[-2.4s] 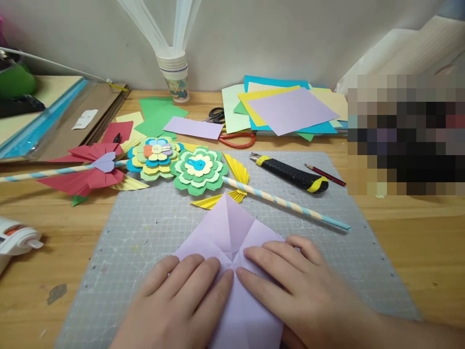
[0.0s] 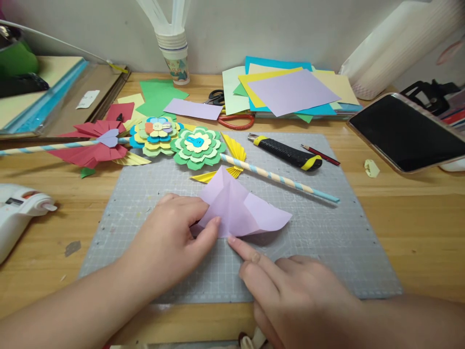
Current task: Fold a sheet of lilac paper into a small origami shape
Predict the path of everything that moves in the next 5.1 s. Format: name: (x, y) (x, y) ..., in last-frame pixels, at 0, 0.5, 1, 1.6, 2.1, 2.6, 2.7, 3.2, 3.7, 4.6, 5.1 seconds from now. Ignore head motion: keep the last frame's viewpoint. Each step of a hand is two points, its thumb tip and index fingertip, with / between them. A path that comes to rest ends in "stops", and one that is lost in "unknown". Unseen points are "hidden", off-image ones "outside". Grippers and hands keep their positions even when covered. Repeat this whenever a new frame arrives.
creased lilac origami paper: (232, 210) (230, 210) (229, 224) (215, 247) (212, 249) (219, 226) (217, 224) (222, 226) (224, 219) (226, 210) (227, 214)
left hand: (218, 219)/(197, 239) (197, 235)/(197, 230) (194, 257)/(203, 264) (190, 264)/(213, 254) (191, 274)/(210, 260) (201, 245)/(203, 251) (204, 239)/(197, 245) (216, 214)/(194, 226) (224, 203)/(211, 213) (214, 204)/(196, 213) (214, 211)/(193, 217)
right hand: (262, 291)/(250, 282) (266, 294)/(241, 264) (265, 290)/(245, 284) (263, 253)/(248, 253) (257, 256)/(245, 251) (236, 322)/(221, 313) (232, 321)/(214, 308) (257, 284)/(236, 265) (260, 281)/(245, 270) (261, 275)/(242, 264) (258, 279)/(246, 275)

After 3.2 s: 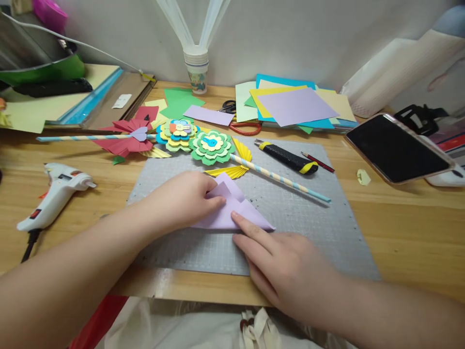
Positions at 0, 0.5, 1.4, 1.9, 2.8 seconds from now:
creased lilac origami paper: (229, 210) (231, 205) (233, 198) (233, 201) (233, 202)
left hand: (225, 200)/(206, 208) (232, 192)/(220, 201) (223, 192)/(208, 198) (222, 199)/(205, 201) (222, 201)/(206, 202)
right hand: (255, 257)/(238, 244) (258, 252)/(245, 247) (259, 248)/(244, 242) (256, 253)/(246, 252) (254, 266)/(243, 262)

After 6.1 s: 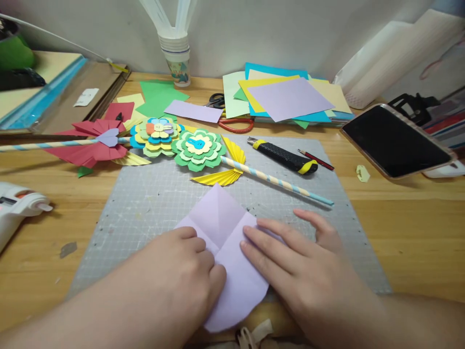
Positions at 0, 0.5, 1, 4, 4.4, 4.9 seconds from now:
creased lilac origami paper: (224, 252) (224, 234) (223, 221) (225, 216) (227, 219) (230, 220)
left hand: (205, 291)/(206, 296) (192, 272)/(211, 270) (217, 246)/(204, 254) (230, 235)/(214, 245) (225, 219)/(199, 229) (230, 224)/(205, 234)
right hand: (267, 260)/(243, 248) (246, 266)/(239, 247) (254, 249)/(239, 230) (255, 234)/(251, 242) (252, 229)/(260, 240) (268, 253)/(254, 246)

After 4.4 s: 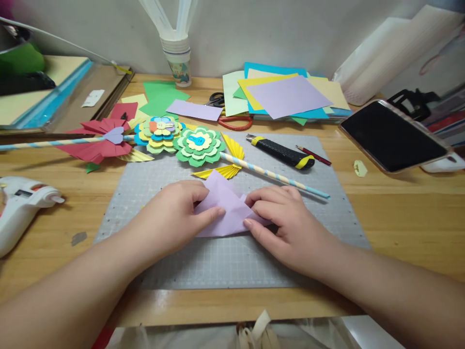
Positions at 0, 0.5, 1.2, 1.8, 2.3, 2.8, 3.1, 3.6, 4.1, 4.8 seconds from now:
creased lilac origami paper: (225, 210) (228, 210) (229, 211) (230, 212) (229, 213) (227, 214) (232, 219) (246, 231) (228, 221) (221, 206)
left hand: (223, 210)/(199, 219) (228, 215)/(205, 224) (224, 216)/(201, 221) (224, 216)/(203, 222) (223, 216)/(203, 221) (222, 217)/(201, 228) (239, 250)/(226, 255) (192, 240)/(236, 219) (202, 243)/(207, 253) (216, 229)/(206, 234)
right hand: (248, 219)/(256, 230) (263, 239)/(249, 233) (256, 280)/(247, 275) (264, 275)/(246, 259) (265, 295)/(242, 278) (263, 273)/(249, 266) (263, 237)/(251, 233) (271, 203)/(279, 206) (288, 222)/(272, 205) (252, 230)/(241, 219)

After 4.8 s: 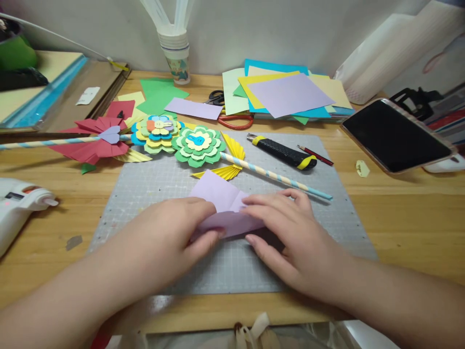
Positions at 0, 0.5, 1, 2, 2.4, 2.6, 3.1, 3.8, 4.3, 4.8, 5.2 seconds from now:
creased lilac origami paper: (222, 208) (227, 207) (226, 206) (227, 208) (227, 208) (227, 209) (228, 209) (228, 209) (226, 208) (223, 240) (237, 243)
left hand: (217, 233)/(206, 238) (218, 209)/(197, 214) (218, 210)/(198, 214) (217, 212)/(199, 214) (220, 209)/(201, 210) (220, 209)/(208, 202) (220, 208)/(213, 181) (220, 206)/(212, 179) (220, 218)/(208, 212) (218, 308)/(191, 275) (205, 236)/(224, 231)
right hand: (255, 234)/(242, 222) (251, 269)/(241, 264) (254, 268)/(240, 264) (245, 289)/(236, 269) (239, 298)/(232, 272) (236, 299)/(230, 273) (249, 286)/(237, 262) (252, 286)/(238, 266) (253, 283)/(241, 272) (255, 249)/(246, 256) (275, 221)/(270, 238)

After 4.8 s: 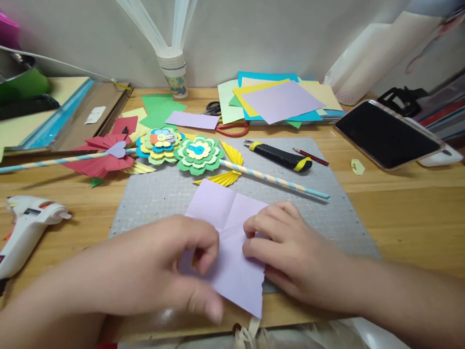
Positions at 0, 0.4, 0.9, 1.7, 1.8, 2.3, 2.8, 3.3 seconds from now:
creased lilac origami paper: (227, 242) (240, 245) (236, 181) (243, 245) (241, 247) (233, 218) (230, 225) (232, 225)
left hand: (224, 306)/(198, 277) (209, 239)/(227, 234) (211, 207)/(216, 176) (208, 209)/(227, 187) (216, 221)/(231, 192) (209, 213)/(222, 180) (218, 206)/(224, 200) (219, 203)/(228, 185)
right hand: (257, 251)/(249, 257) (275, 223)/(271, 239) (272, 176)/(274, 162) (254, 194)/(239, 174) (252, 196)/(238, 178) (241, 264)/(233, 171) (232, 263)/(223, 182) (235, 252)/(228, 174)

